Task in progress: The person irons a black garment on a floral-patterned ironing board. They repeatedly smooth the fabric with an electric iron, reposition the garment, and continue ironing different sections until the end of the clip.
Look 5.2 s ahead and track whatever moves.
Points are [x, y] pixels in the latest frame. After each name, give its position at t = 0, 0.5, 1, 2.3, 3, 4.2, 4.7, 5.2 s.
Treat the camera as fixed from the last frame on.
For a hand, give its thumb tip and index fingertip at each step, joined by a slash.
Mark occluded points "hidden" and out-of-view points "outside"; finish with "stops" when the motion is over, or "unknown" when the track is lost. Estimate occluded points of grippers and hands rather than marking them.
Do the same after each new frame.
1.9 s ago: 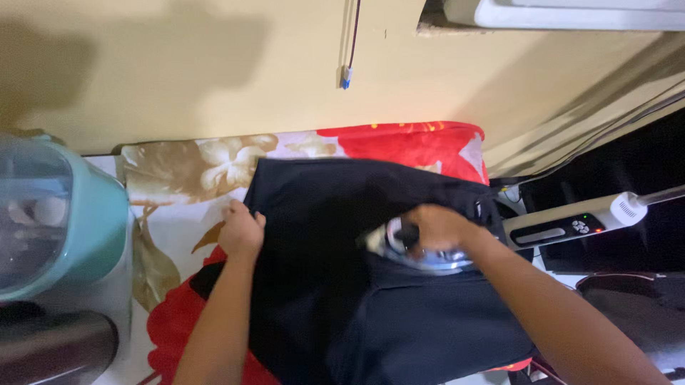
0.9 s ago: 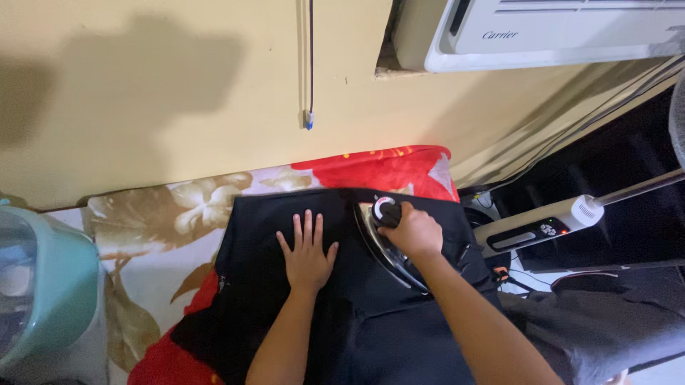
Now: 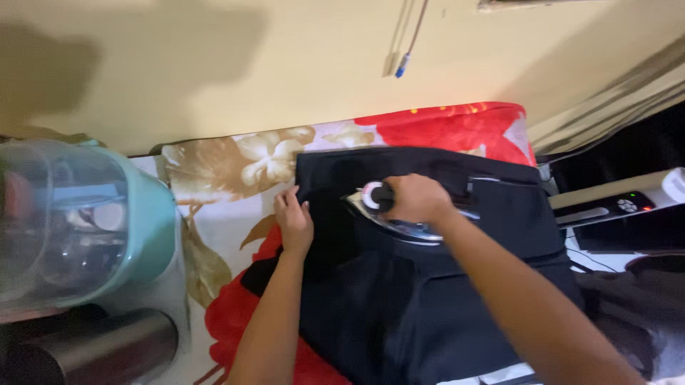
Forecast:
electric iron: [409, 216] [363, 203] [476, 208] [413, 228] [517, 215] [517, 201] [523, 210] [458, 232]
left hand: [306, 203]/[295, 187] [300, 203]/[293, 192] [303, 206]/[296, 194] [299, 208]/[292, 196] [300, 210]/[294, 198] [455, 219]/[436, 185] [426, 223]/[421, 191] [314, 212]/[292, 194]
right hand: [382, 219]/[390, 194] [337, 204]/[347, 182] [452, 204]/[465, 179] [383, 224]/[393, 206] [502, 198]/[524, 178] [497, 188]/[520, 170] [503, 205]/[511, 176] [435, 236]/[443, 206]

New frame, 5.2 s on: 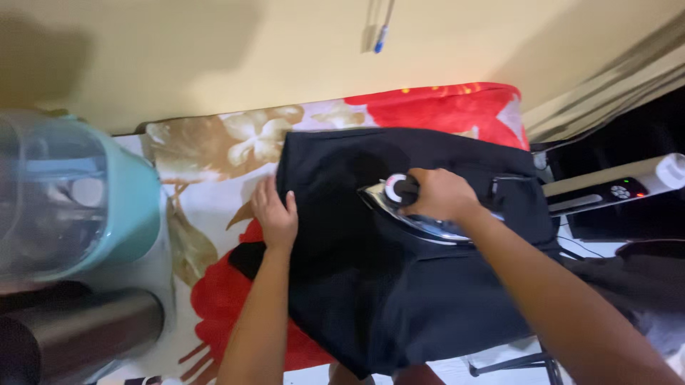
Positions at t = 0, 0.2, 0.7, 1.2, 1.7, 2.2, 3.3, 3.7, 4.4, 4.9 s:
electric iron: [424, 212] [374, 202] [353, 192] [463, 196] [496, 234] [393, 214] [454, 223] [370, 195] [333, 176] [352, 202]
left hand: [290, 192]/[268, 174] [283, 195]/[272, 178] [294, 194]/[272, 177] [297, 198]/[277, 182] [296, 203]/[278, 187] [292, 204]/[275, 189] [292, 201]/[273, 190] [285, 197]/[269, 190] [294, 210]/[276, 210] [285, 219]/[275, 219]
right hand: [401, 215]/[411, 187] [343, 204]/[356, 179] [325, 189]/[338, 166] [443, 188]/[465, 164] [474, 242]/[474, 211] [363, 210]/[371, 192] [431, 227]/[432, 197] [341, 204]/[347, 181] [310, 176]/[323, 149] [328, 214]/[329, 182]

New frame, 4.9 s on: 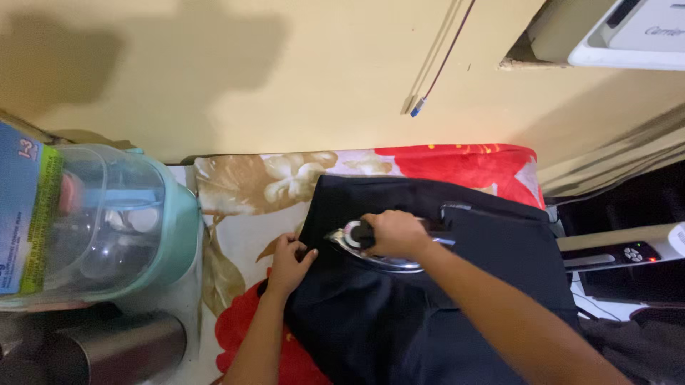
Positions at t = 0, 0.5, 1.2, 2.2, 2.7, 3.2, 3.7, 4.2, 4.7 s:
electric iron: [387, 246] [336, 225] [412, 252] [443, 265] [436, 258] [419, 229] [406, 226] [384, 227] [477, 246]
black trousers: [423, 291] [423, 291] [423, 291] [403, 306] [401, 297] [401, 290] [403, 292] [404, 294] [405, 301]
left hand: [314, 252]/[303, 251] [312, 251]/[301, 248] [311, 251]/[300, 254] [296, 253]/[277, 240] [296, 200]/[290, 204] [297, 198]/[294, 205] [296, 197]/[293, 202] [293, 200]/[288, 204] [305, 208]/[290, 204]
right hand: [365, 256]/[366, 223] [309, 226]/[322, 202] [394, 259]/[393, 235] [419, 264]/[426, 236] [410, 254]/[417, 229] [396, 221]/[411, 201] [378, 228]/[386, 205] [355, 227]/[363, 203] [452, 240]/[466, 213]

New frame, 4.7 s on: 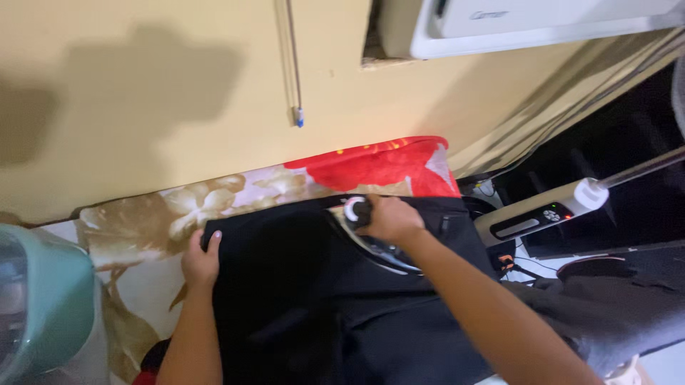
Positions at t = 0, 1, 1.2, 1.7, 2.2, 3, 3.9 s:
electric iron: [383, 234] [345, 275] [297, 270] [264, 253] [312, 269] [294, 265] [298, 254]
black trousers: [342, 302] [344, 303] [336, 298] [334, 301] [331, 312] [339, 303] [342, 295]
left hand: [218, 233]/[204, 232] [220, 239]/[206, 234] [212, 239]/[209, 236] [207, 265]/[194, 263] [213, 271]/[202, 266] [229, 277]/[216, 277] [229, 272]/[215, 276]
right hand: [358, 235]/[369, 204] [314, 291]/[318, 261] [264, 283]/[273, 256] [235, 262]/[243, 235] [284, 282]/[283, 250] [269, 277]/[270, 240] [269, 270]/[269, 238]

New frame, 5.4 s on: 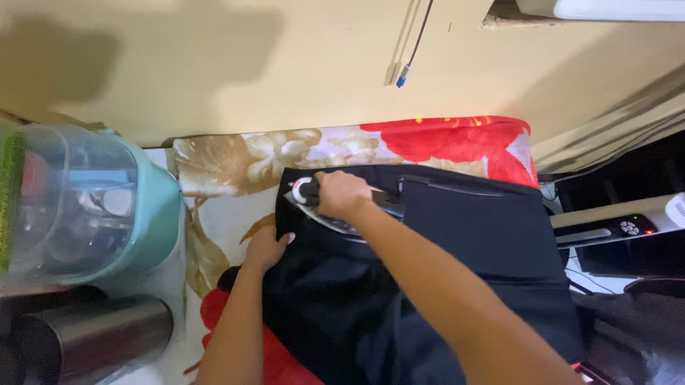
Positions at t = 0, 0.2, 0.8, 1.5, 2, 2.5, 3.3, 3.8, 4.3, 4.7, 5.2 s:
electric iron: [342, 209] [383, 199] [441, 203] [318, 194] [405, 240] [501, 244] [375, 235] [507, 231] [505, 258] [480, 226] [412, 230]
black trousers: [407, 276] [404, 275] [406, 276] [408, 271] [399, 283] [408, 283] [370, 282] [378, 277] [378, 277] [383, 277] [366, 281]
left hand: [292, 234]/[276, 235] [293, 234]/[278, 237] [297, 235]/[281, 240] [293, 235]/[278, 238] [291, 237]/[282, 225] [311, 196]/[297, 196] [214, 210]/[206, 209] [290, 192]/[276, 166] [388, 198]/[372, 178] [377, 194]/[368, 181] [307, 211]/[294, 204]
right hand: [320, 210]/[323, 184] [361, 204]/[368, 175] [423, 206]/[426, 171] [294, 197]/[301, 169] [382, 243]/[387, 216] [488, 234]/[506, 211] [350, 241]/[351, 218] [488, 226]/[499, 199] [488, 262]/[482, 232] [455, 226]/[459, 197] [389, 230]/[387, 209]

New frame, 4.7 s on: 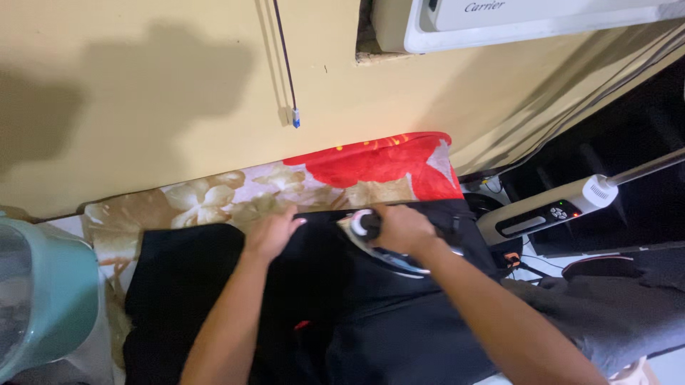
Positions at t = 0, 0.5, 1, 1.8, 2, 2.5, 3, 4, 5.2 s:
electric iron: [396, 242] [332, 255] [429, 242] [345, 266] [347, 261] [459, 234] [469, 226] [430, 180] [425, 151]
black trousers: [316, 305] [308, 308] [313, 308] [317, 321] [314, 321] [314, 313] [317, 307] stops
left hand: [302, 221]/[293, 208] [236, 248]/[225, 242] [259, 263]/[243, 236] [256, 251]/[245, 247] [253, 251]/[243, 248] [257, 251]/[246, 247] [315, 250]/[290, 227] [314, 254]/[294, 235] [309, 253]/[289, 235]
right hand: [371, 246]/[375, 215] [308, 259]/[306, 238] [412, 245]/[415, 212] [322, 274]/[318, 247] [320, 269]/[320, 240] [444, 231]/[452, 200] [457, 229]/[455, 196] [415, 184]/[412, 156] [436, 168]/[440, 151]

